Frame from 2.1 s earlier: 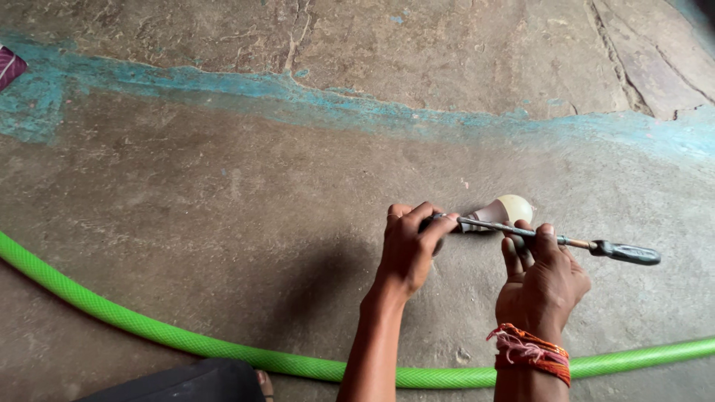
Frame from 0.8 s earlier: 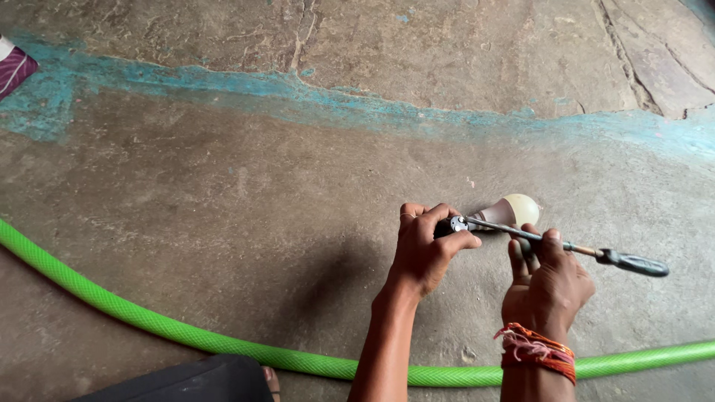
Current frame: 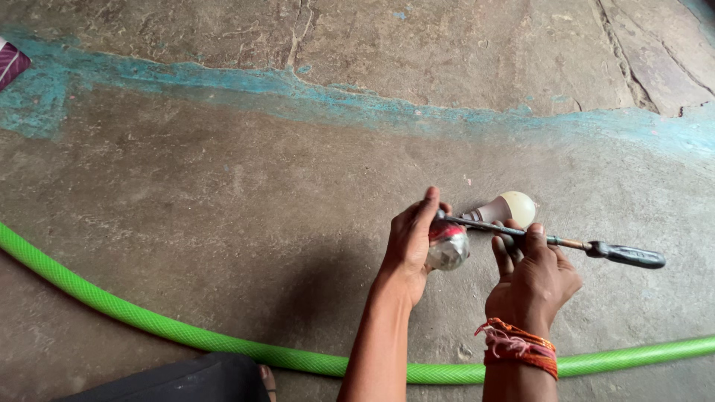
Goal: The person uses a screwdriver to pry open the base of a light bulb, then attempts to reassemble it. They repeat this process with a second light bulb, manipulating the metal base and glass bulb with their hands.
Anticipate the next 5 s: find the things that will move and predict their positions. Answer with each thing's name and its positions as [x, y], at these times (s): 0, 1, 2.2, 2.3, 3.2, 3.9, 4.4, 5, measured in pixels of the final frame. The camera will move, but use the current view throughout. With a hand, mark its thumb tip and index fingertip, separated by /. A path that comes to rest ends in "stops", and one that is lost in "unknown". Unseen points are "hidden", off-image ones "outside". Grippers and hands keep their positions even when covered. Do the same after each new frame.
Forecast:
long black-handled screwdriver: [554, 240] [546, 236] [573, 239] [577, 241] [572, 235] [576, 235] [580, 235] [589, 227]
red and clear light bulb with black base: [447, 241] [449, 236] [452, 228] [450, 229] [453, 230] [450, 232] [457, 236] [454, 231]
left hand: [432, 189]/[449, 213] [444, 190]/[450, 205] [433, 194]/[452, 204] [440, 187]/[451, 204] [443, 190]/[457, 206] [443, 192]/[456, 204] [443, 201]/[457, 207] [451, 202]/[462, 209]
right hand: [540, 224]/[528, 226] [544, 227]/[534, 227] [557, 225]/[547, 232] [566, 226]/[559, 231] [560, 221]/[546, 230] [559, 220]/[548, 228] [565, 223]/[557, 230] [571, 213]/[560, 217]

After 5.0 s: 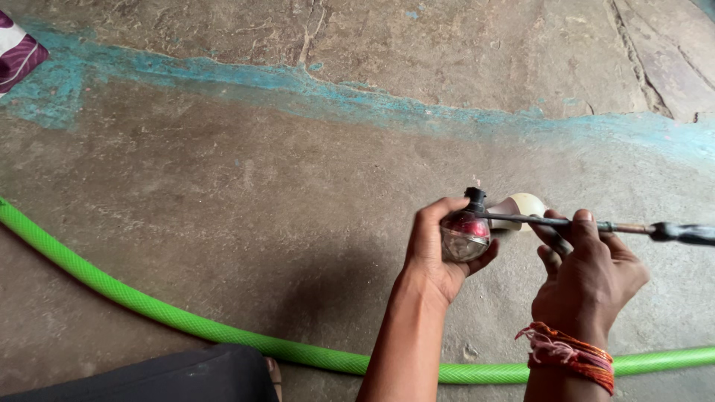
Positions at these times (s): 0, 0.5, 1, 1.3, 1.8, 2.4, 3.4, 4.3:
long black-handled screwdriver: [603, 226] [609, 223] [625, 238] [594, 213] [608, 219] [614, 213] [600, 207] [620, 206]
red and clear light bulb with black base: [466, 228] [468, 211] [461, 204] [477, 216] [486, 213] [488, 208] [479, 216] [478, 219]
left hand: [463, 198]/[474, 206] [437, 187]/[475, 198] [441, 185]/[478, 194] [462, 191]/[507, 216] [462, 195]/[504, 212] [463, 197]/[493, 207] [458, 190]/[497, 207] [467, 190]/[500, 209]
right hand: [585, 211]/[574, 216] [591, 209]/[581, 214] [619, 221]/[608, 224] [583, 206]/[571, 209] [594, 208]/[588, 208] [600, 200]/[590, 204] [585, 195]/[581, 203] [604, 188]/[594, 193]

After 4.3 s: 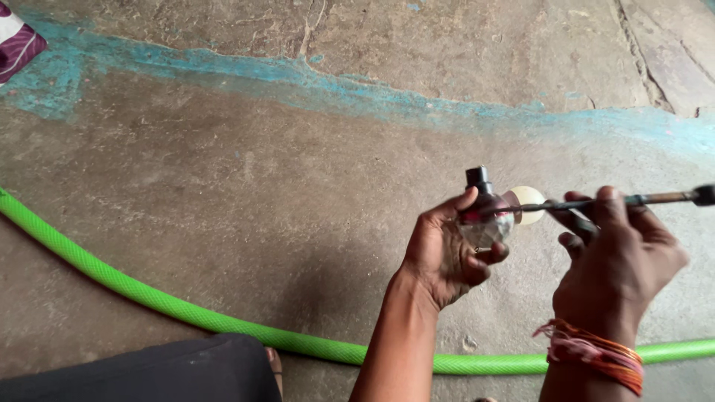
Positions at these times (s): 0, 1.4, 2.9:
long black-handled screwdriver: [630, 200] [655, 206] [619, 208]
red and clear light bulb with black base: [485, 213] [460, 202] [468, 222]
left hand: [474, 183]/[507, 203] [479, 217]/[452, 181] [480, 232]/[474, 185]
right hand: [614, 182]/[603, 187] [640, 192]/[650, 198] [605, 194]/[594, 198]

